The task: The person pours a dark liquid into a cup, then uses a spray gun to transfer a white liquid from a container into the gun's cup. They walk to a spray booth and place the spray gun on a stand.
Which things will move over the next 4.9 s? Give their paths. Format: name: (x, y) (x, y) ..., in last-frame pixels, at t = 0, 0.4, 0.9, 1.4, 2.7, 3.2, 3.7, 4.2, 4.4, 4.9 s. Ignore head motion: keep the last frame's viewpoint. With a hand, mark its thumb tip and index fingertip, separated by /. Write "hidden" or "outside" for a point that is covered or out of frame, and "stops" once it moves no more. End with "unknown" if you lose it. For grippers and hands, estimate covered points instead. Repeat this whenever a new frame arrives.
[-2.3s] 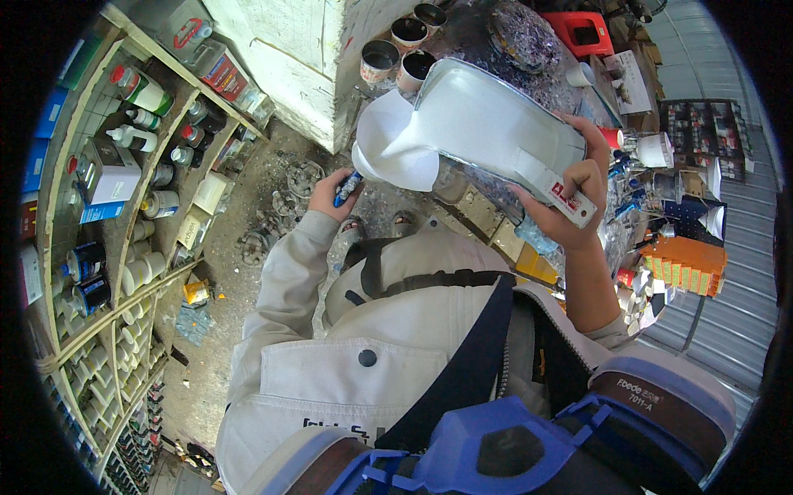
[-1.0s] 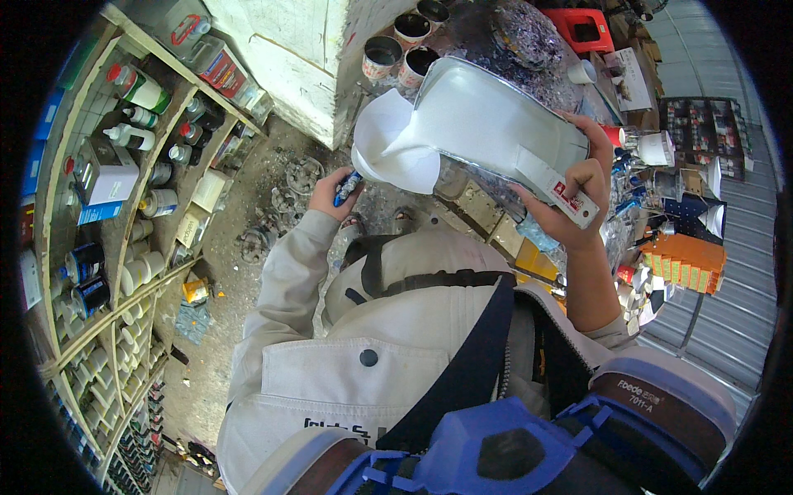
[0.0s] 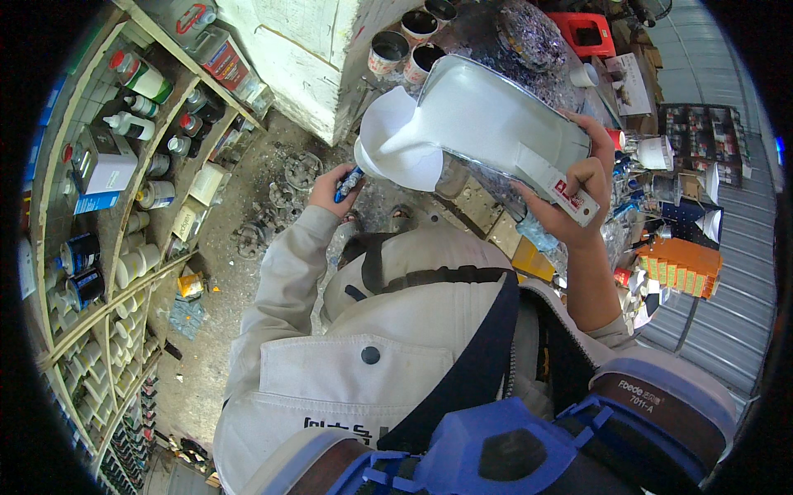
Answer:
open rectangular paint tin with stir stick: (501, 121) (498, 121) (510, 117) (542, 115) (562, 112) (590, 120) stops
white paper cone strainer: (399, 139) (400, 139) (405, 135) (413, 123) (329, 108) (373, 112) (496, 102) (510, 81) (419, 100) (339, 135)
blue spray gun with white cup: (358, 171) (358, 171) (361, 167) (369, 159) (337, 192) (361, 190) (392, 155) (398, 141) (378, 170) (337, 206)
left hand: (359, 186)/(358, 170) (361, 185)/(357, 171) (362, 183)/(360, 167) (373, 175)/(370, 161) (369, 178)/(362, 162) (382, 180)/(378, 167) (396, 175)/(389, 165) (395, 171)/(387, 160) (391, 174)/(384, 164) (356, 203)/(352, 192)
right hand: (516, 178)/(569, 180) (517, 177)/(567, 180) (525, 174)/(577, 176) (549, 169)/(599, 168) (572, 141)/(620, 111) (556, 205)/(565, 196) (536, 176)/(542, 168) (562, 162)/(570, 149) (531, 178)/(540, 156) (560, 158)/(618, 114)

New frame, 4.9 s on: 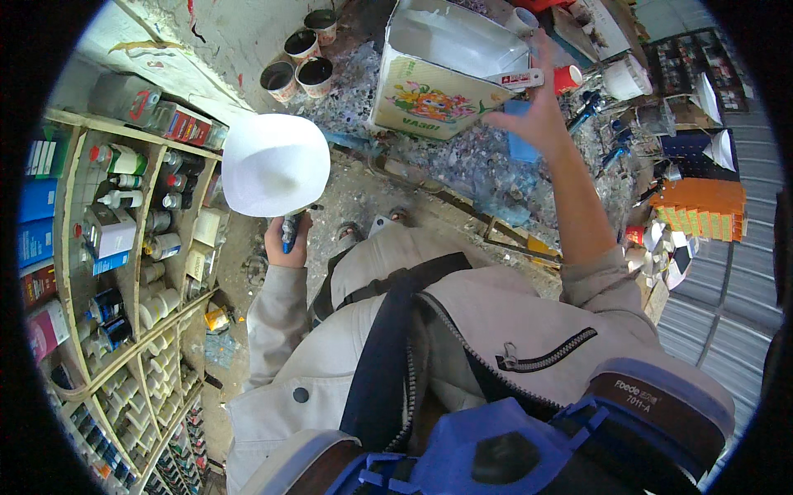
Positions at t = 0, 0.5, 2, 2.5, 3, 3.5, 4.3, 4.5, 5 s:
open rectangular paint tin with stir stick: (446, 72) (443, 70) (459, 71) (427, 75) (390, 82) (358, 99) (312, 125) (303, 128) (285, 139)
white paper cone strainer: (275, 165) (272, 190) (278, 171) (300, 169) (323, 158) (328, 158) (328, 160) stops
blue spray gun with white cup: (290, 226) (290, 254) (295, 232) (299, 225) (305, 212) stops
left hand: (306, 220)/(301, 211) (303, 235)/(292, 222) (313, 217)/(307, 207) (311, 216)/(307, 205) (319, 207)/(314, 195) (317, 207)/(313, 194) (313, 210)/(309, 197) stops
right hand: (487, 117)/(534, 42) (479, 98)/(528, 23) (477, 123)/(515, 95) (470, 131)/(513, 103) (459, 142)/(502, 111) (446, 152)/(488, 126) (429, 159)/(465, 135) (426, 161)/(462, 137) (423, 159)/(449, 136)

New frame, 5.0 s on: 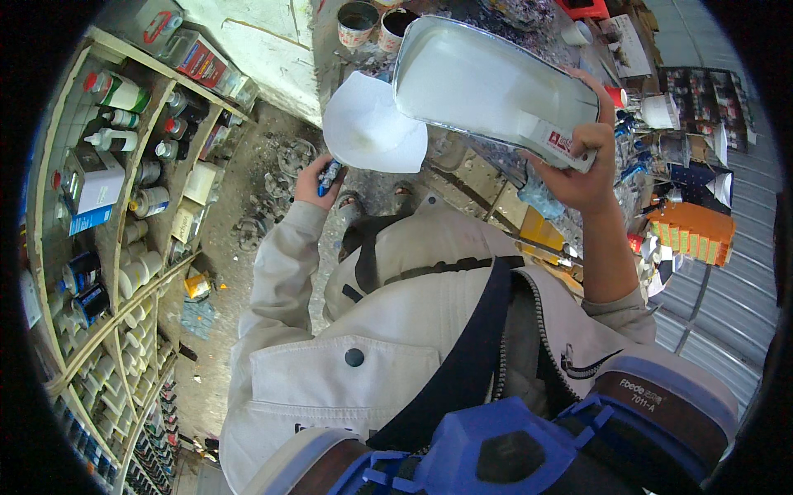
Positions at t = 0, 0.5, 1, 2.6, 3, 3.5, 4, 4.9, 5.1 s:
open rectangular paint tin with stir stick: (493, 87) (472, 86) (463, 88) (449, 97) (467, 92) (526, 75) (560, 70) (556, 66) (556, 83)
white paper cone strainer: (373, 125) (372, 124) (375, 125) (375, 130) (380, 124) (382, 102) (340, 77) (302, 105) (343, 96)
blue spray gun with white cup: (332, 172) (331, 172) (332, 172) (331, 175) (335, 171) (344, 158) (335, 152) (311, 184) (330, 176)
left hand: (341, 174)/(337, 157) (340, 175)/(335, 159) (340, 172)/(335, 159) (338, 179)/(334, 160) (346, 175)/(342, 160) (359, 160)/(355, 146) (357, 150)/(353, 137) (331, 161)/(320, 143) (348, 160)/(341, 136)
right hand: (527, 145)/(575, 135) (521, 145)/(569, 134) (519, 147)/(565, 136) (512, 148)/(560, 137) (525, 143)/(571, 130) (541, 131)/(594, 119) (564, 115)/(606, 106) (580, 121)/(624, 91) (583, 155)/(606, 139)

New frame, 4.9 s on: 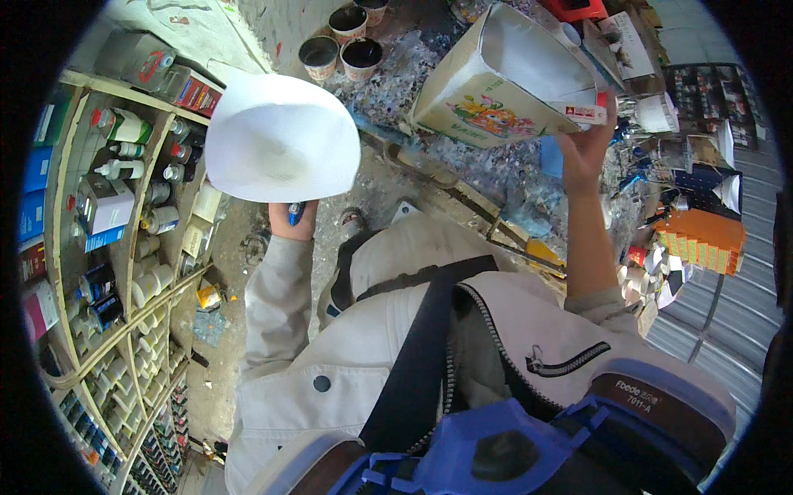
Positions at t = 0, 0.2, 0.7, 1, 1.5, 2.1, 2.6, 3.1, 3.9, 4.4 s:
white paper cone strainer: (284, 137) (318, 127) (392, 78) (422, 45) (482, 10) (496, 0) outside (558, 17) (522, 47) (523, 50)
blue spray gun with white cup: (296, 210) (311, 204) (349, 154) (371, 125) (388, 80) (384, 63) (388, 56) (361, 63) (336, 85) (341, 86)
left hand: (314, 189)/(303, 172) (328, 188)/(318, 167) (362, 160)/(355, 147) (368, 154)/(360, 139) (371, 147)/(366, 134) (370, 132)/(365, 124) (378, 130)/(374, 123) (365, 136)/(360, 129) (350, 155)/(347, 151) (354, 160)/(351, 156)
right hand: (556, 134)/(605, 96) (561, 171)/(586, 151) (469, 163)/(463, 134) (518, 144)/(518, 125) (594, 91)/(600, 66) (639, 70)/(639, 50) (635, 71)/(638, 58) (598, 79)/(603, 66) (525, 103)/(525, 87) (536, 108)/(529, 91)

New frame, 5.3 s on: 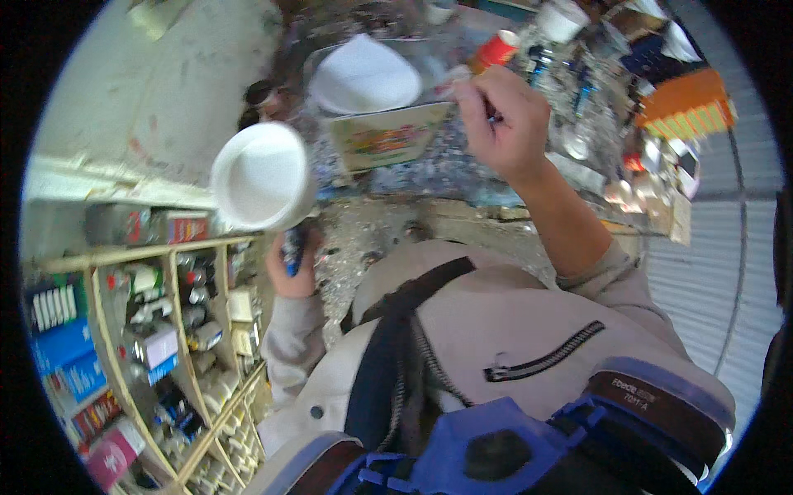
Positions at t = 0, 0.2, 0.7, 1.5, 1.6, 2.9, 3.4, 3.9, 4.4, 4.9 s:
blue spray gun with white cup: (271, 193) (266, 205) (280, 236) (368, 214) (371, 215) (412, 211) (476, 201) (487, 167) (417, 222) (366, 293)
round white cup lid: (577, 140) (572, 143) (568, 146) (384, 216) (374, 223) (437, 208) (610, 184) (644, 142) (411, 201) (354, 288)
blue spray gun with grey cup: (591, 72) (591, 72) (591, 72) (591, 72) (591, 72) (591, 72) (591, 72) (591, 72) (573, 66) (596, 75)
left hand: (311, 238)/(306, 227) (309, 244)/(304, 232) (332, 262)/(323, 239) (366, 254)/(365, 229) (365, 255)/(365, 229) (392, 256)/(392, 229) (466, 223)/(473, 202) (503, 194)/(499, 177) (451, 250)/(435, 226) (391, 302)/(367, 292)
right hand: (463, 87)/(469, 95) (586, 82)/(586, 100) (552, 136)/(576, 147) (443, 226)/(344, 148) (438, 226)/(328, 170) (432, 249)/(417, 136) (563, 219)/(585, 108) (582, 168)/(612, 89) (562, 80)/(572, 83) (579, 86)/(580, 91)

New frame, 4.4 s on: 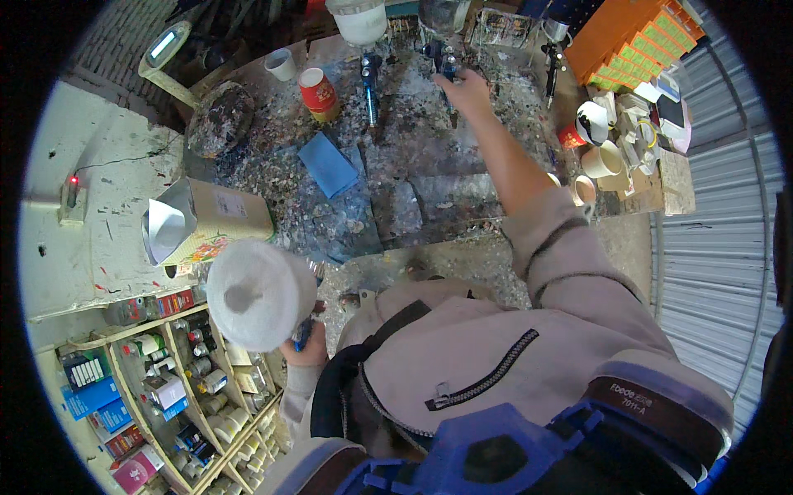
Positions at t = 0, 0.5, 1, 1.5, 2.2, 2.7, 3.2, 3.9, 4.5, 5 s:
blue spray gun with white cup: (275, 304) (283, 354) (309, 348) (332, 391) (391, 417) (354, 387) (371, 407) (487, 453) (493, 490) (485, 489)
round white cup lid: (252, 296) (268, 353) (321, 332) (338, 381) (425, 419) (385, 401) (403, 426) (521, 448) (513, 492) (511, 485)
blue spray gun with grey cup: (446, 52) (470, 51) (493, 269) (489, 426) (485, 467) (459, 469) (464, 490) outside outside outside
left hand: (320, 320)/(293, 305) (307, 360)/(284, 354) (304, 364)/(300, 351) (341, 402)/(345, 396) (364, 423)/(374, 414) (323, 391)/(331, 373) (338, 403)/(351, 390) (453, 455)/(463, 458) (468, 489)/(474, 493) (453, 493)/(462, 494)
right hand: (435, 76)/(461, 70) (451, 75)/(464, 79) (456, 297)/(456, 308) (449, 421)/(448, 422) (456, 458)/(457, 458) (427, 462)/(431, 464) (425, 475)/(427, 473) outside outside outside

